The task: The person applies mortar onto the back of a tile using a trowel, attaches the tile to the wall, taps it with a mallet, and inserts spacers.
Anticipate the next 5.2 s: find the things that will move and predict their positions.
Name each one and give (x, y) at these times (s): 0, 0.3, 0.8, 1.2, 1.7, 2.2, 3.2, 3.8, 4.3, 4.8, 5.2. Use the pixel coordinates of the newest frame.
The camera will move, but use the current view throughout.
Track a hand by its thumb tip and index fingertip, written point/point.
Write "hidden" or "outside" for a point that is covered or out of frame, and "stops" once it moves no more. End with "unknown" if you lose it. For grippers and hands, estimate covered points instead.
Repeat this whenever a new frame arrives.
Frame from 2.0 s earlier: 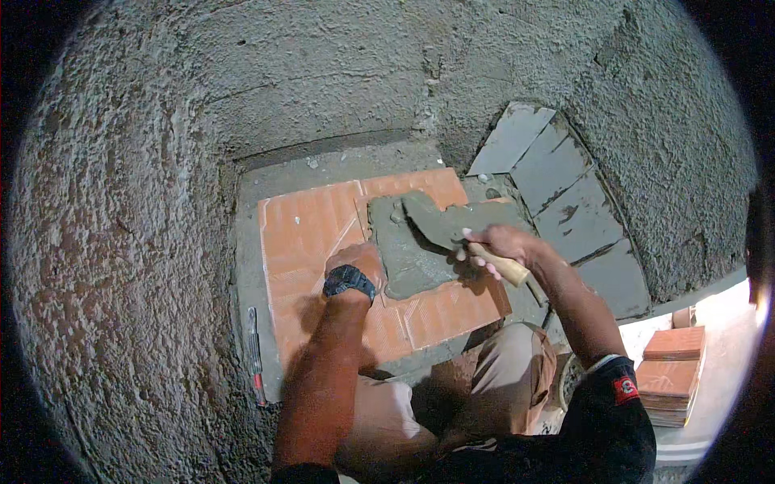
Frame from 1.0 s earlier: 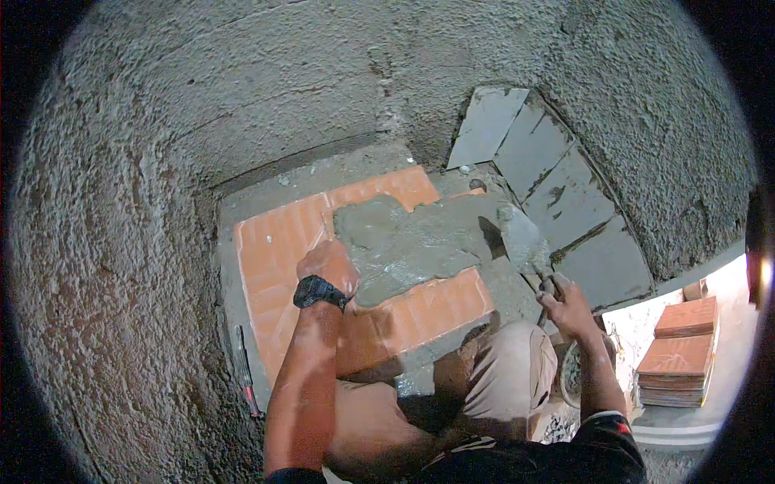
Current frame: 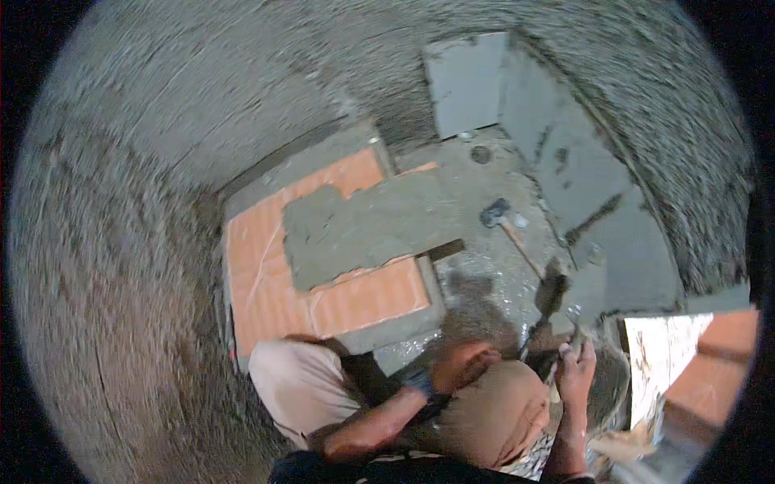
mortar trowel with wooden handle: (586, 300) (607, 322) (608, 424) (578, 413) (532, 423) (565, 384) (373, 249) (362, 254) (337, 211) (351, 211) (339, 226)
white mortar bucket: (596, 385) (596, 385) (569, 394) (565, 400) (558, 416) (583, 369) hidden (457, 393) stops
left hand: (492, 360)/(493, 351) (555, 355)/(553, 341) (553, 373)/(559, 358) (546, 395)/(564, 380) (543, 399)/(559, 388) (547, 352)/(549, 351) (261, 266)/(265, 261) (282, 257)/(290, 249) (286, 262)/(287, 250) (279, 250)/(293, 251) (280, 249)/(293, 248)
right hand: (564, 350)/(567, 340) (586, 378)/(596, 365) (582, 470)/(595, 463) (571, 443)/(575, 442) (507, 454)/(514, 455) (538, 423)/(542, 423) (416, 297)/(417, 273) (389, 259)/(405, 240) (353, 218)/(380, 213) (374, 223)/(401, 210) (351, 239)/(386, 238)

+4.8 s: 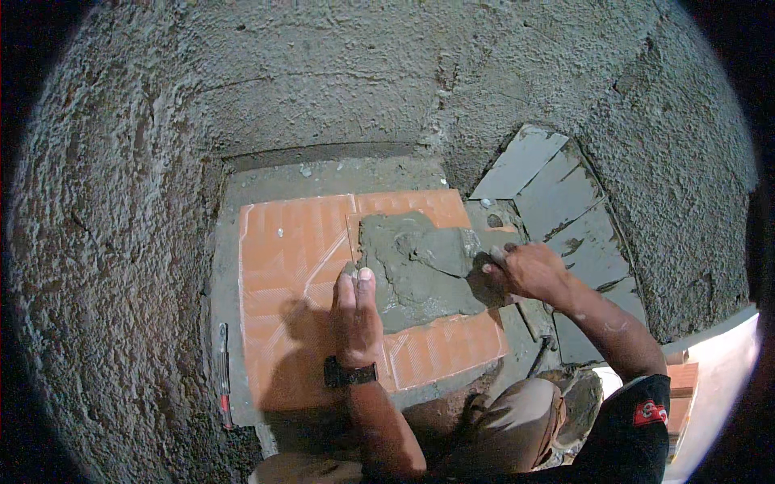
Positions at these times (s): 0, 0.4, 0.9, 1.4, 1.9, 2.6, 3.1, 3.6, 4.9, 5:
mortar trowel with wooden handle: (452, 250) (456, 265) (420, 264) (483, 294) (441, 312) (480, 298) (508, 283) (446, 318) (530, 250) (515, 252)
notched white tile with mortar-coated back: (434, 271) (435, 267) (436, 267) (439, 270) (439, 270) (445, 271) (437, 271) (439, 274) (452, 268) (454, 268)
left hand: (362, 274)/(365, 277) (368, 273)/(367, 273) (371, 282)/(358, 265) (370, 284)/(365, 276) (369, 289)/(368, 276) (372, 282)/(373, 273) (359, 282)/(351, 263) (328, 273)/(340, 268) (369, 278)/(358, 269) (379, 278)/(362, 273)
right hand: (491, 271)/(507, 265) (490, 284)/(506, 289) (457, 286)/(476, 297) (513, 321)/(522, 319) (481, 334)/(493, 333) (510, 322)/(514, 332) (527, 311)/(530, 326) (484, 342)/(500, 339) (552, 266)/(550, 281) (540, 263)/(540, 273)

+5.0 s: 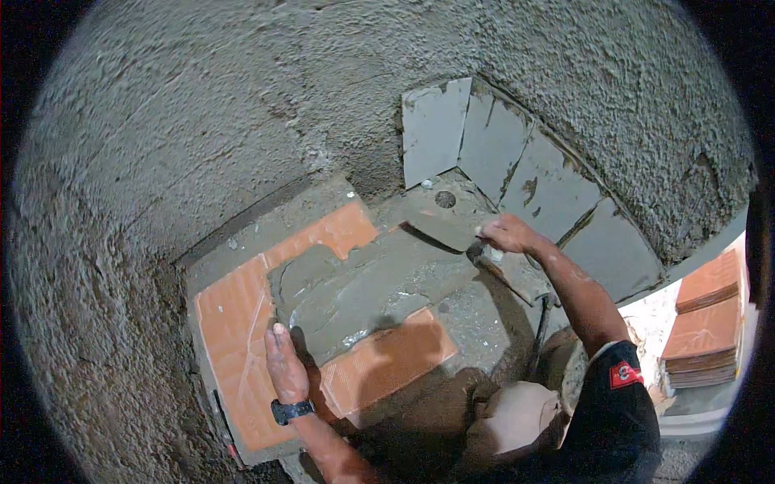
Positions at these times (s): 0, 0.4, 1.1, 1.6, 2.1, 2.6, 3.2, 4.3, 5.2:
mortar trowel with wooden handle: (448, 232) (472, 232) (417, 239) (496, 220) (463, 238) (459, 239) (469, 265) (432, 235) (462, 238)
notched white tile with mortar-coated back: (369, 283) (380, 279) (366, 285) (367, 283) (368, 285) (355, 290) (355, 292) (345, 294) (355, 291)
left hand: (279, 327)/(281, 321) (288, 322)/(276, 319) (294, 321)/(274, 314) (293, 320)/(271, 306) (307, 331)/(276, 314) (305, 335)/(277, 317) (315, 340)/(280, 322) (312, 340)/(281, 322) (308, 339)/(282, 323)
right hand: (480, 233)/(490, 241) (511, 232)/(525, 233) (450, 268)/(451, 252) (518, 269)/(520, 253) (500, 250)/(502, 263) (489, 254)/(501, 274) (486, 288)/(502, 286) (471, 237)/(489, 241) (492, 251)/(502, 265)

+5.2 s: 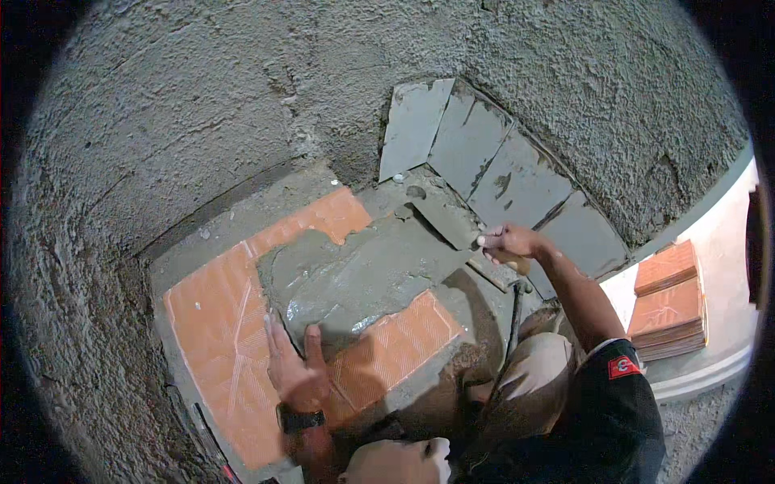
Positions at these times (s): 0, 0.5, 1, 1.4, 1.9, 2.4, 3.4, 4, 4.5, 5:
mortar trowel with wooden handle: (451, 225) (463, 222) (433, 267) (382, 299) (560, 286) (565, 348) hidden hidden hidden hidden
notched white tile with mortar-coated back: (358, 276) (362, 263) (352, 283) (351, 282) (366, 280) (365, 271) (360, 276) (366, 260) (360, 230) (360, 230)
left hand: (312, 331)/(275, 316) (309, 325)/(274, 313) (303, 332)/(276, 309) (300, 333)/(272, 312) (284, 332)/(268, 313) (289, 335)/(264, 321) (241, 273)/(234, 272) (239, 248)/(240, 273) (245, 259)/(236, 280) (214, 260)/(222, 296)
right hand: (480, 237)/(489, 250) (501, 235)/(507, 249) (483, 280)/(490, 286) (428, 315)/(441, 316) (586, 333)/(592, 322) (566, 333)/(572, 330) (456, 288)/(456, 280) (455, 268)/(447, 261) (434, 226)/(421, 209) (421, 228)/(407, 207)

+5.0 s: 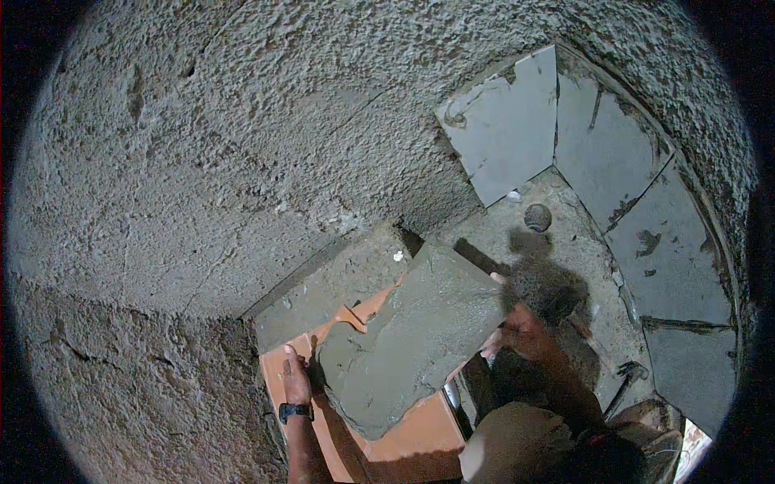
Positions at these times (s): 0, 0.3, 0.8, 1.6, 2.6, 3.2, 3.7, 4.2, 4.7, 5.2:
notched white tile with mortar-coated back: (412, 339) (413, 338) (406, 338) (405, 245) (405, 192) (403, 185) (412, 184) (414, 182) (407, 183) (404, 185)
left hand: (284, 347)/(304, 360) (282, 362)/(306, 367) (287, 382)/(296, 370) (292, 267)/(290, 259) (307, 213)/(304, 222) (345, 204)/(344, 172) (367, 185)/(364, 153) (382, 183)/(379, 153) (413, 213)/(445, 156) (408, 208)/(422, 166)
right hand: (493, 338)/(494, 285) (496, 330)/(496, 272) (499, 309)/(495, 265) (505, 229)/(490, 227) (472, 210)/(466, 218) (470, 209)/(467, 214) (467, 209)/(464, 214) (468, 207)/(466, 216) (469, 208)/(465, 215) (564, 299)/(574, 284)

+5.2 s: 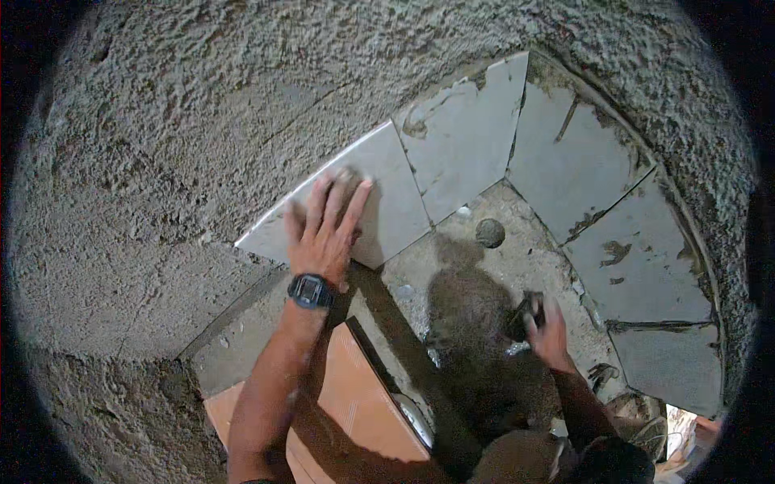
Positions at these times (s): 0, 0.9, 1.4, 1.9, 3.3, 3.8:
rubber mallet with wooden handle: (542, 327) (469, 235) (444, 224) (435, 227) (464, 252) (455, 245)
left hand: (354, 231)/(371, 183) (358, 232)/(329, 188) (358, 228)/(329, 186) (357, 227)/(323, 186) (337, 229)/(355, 174) (341, 225)/(357, 171)
right hand: (526, 315)/(535, 298) (475, 256)/(491, 242) (456, 236)/(459, 216) (446, 232)/(456, 203) (474, 253)/(473, 247) (473, 253)/(478, 242)

